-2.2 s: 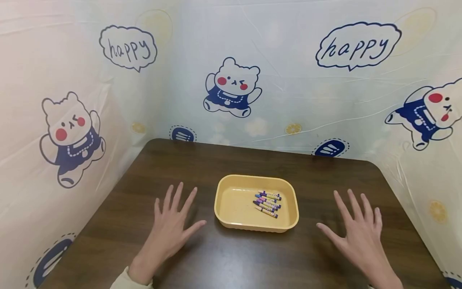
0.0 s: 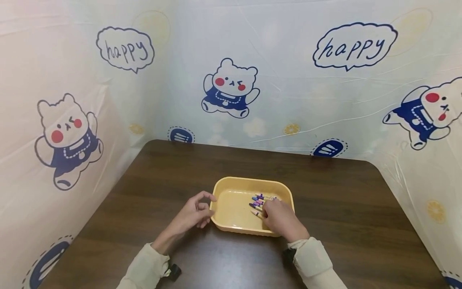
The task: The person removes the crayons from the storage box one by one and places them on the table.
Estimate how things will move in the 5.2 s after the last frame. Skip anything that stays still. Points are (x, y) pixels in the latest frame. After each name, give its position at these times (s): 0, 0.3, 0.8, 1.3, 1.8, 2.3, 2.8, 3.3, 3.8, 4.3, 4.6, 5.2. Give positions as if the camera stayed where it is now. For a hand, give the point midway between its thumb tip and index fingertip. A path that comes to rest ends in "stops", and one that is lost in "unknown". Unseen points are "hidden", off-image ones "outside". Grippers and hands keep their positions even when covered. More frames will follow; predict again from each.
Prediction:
pale pink crayon: (261, 215) (262, 215) (269, 211) (282, 210) (300, 205) (311, 208) (309, 217) stops
right hand: (260, 219) (260, 219) (262, 214) (276, 213) (295, 212) (305, 214) (304, 223) (304, 225) (305, 218) (287, 207) (271, 204) (265, 208)

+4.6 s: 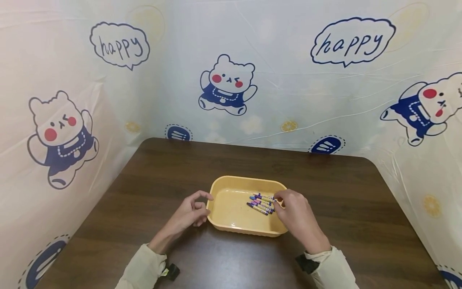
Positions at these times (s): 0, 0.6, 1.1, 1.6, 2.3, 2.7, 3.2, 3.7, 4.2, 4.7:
pink crayon: (264, 205) (264, 205) (261, 202) (262, 202) (263, 202) (264, 201) (268, 199) (280, 199) (304, 200) (315, 213)
right hand: (269, 202) (263, 205) (262, 209) (262, 209) (258, 206) (256, 203) (261, 199) (275, 200) (300, 204) (309, 215)

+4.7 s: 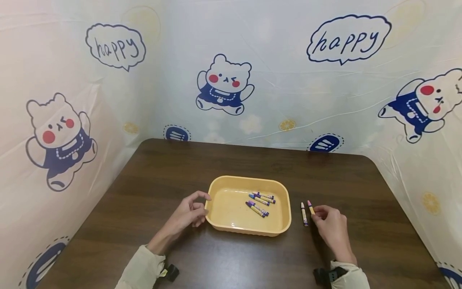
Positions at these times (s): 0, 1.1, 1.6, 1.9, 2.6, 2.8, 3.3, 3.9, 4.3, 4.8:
right hand: (308, 213) (302, 216) (302, 214) (299, 209) (264, 202) (257, 202) (255, 208) (251, 212) (251, 211) (251, 207)

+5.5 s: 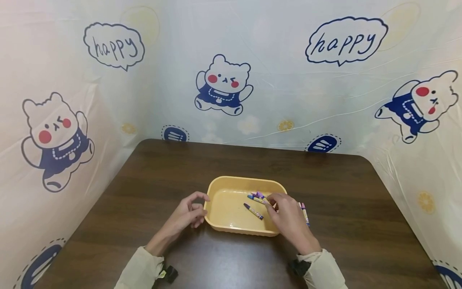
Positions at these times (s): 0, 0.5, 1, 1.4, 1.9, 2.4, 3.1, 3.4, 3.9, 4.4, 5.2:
light purple crayon: (266, 201) (278, 200) (295, 199) (312, 200) (310, 213) stops
right hand: (260, 205) (271, 203) (288, 202) (306, 204) (305, 214) (302, 214) (304, 215) (305, 214) (301, 209) (282, 201) (254, 200)

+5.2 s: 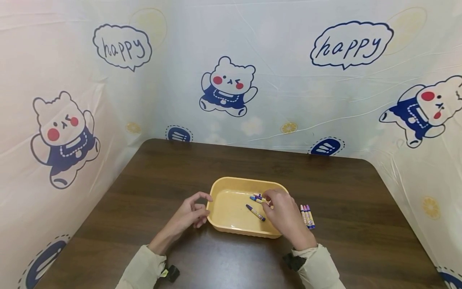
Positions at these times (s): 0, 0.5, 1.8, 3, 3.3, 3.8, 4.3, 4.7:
dark blue crayon: (256, 213) (254, 212) (254, 212) (256, 206) (258, 206) (271, 206) (297, 205) (310, 209)
right hand: (257, 201) (248, 207) (250, 213) (250, 208) (251, 208) (264, 207) (290, 205) (303, 207)

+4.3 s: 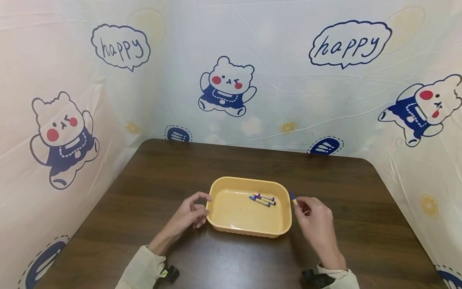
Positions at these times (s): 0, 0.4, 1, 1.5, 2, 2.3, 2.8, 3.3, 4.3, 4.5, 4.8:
dark blue crayon: (296, 204) (309, 208) (315, 215) stops
right hand: (289, 204) (302, 207) (309, 214) (309, 216) (308, 218) (310, 216) (307, 209) (288, 203) (254, 198) (252, 203) (253, 207)

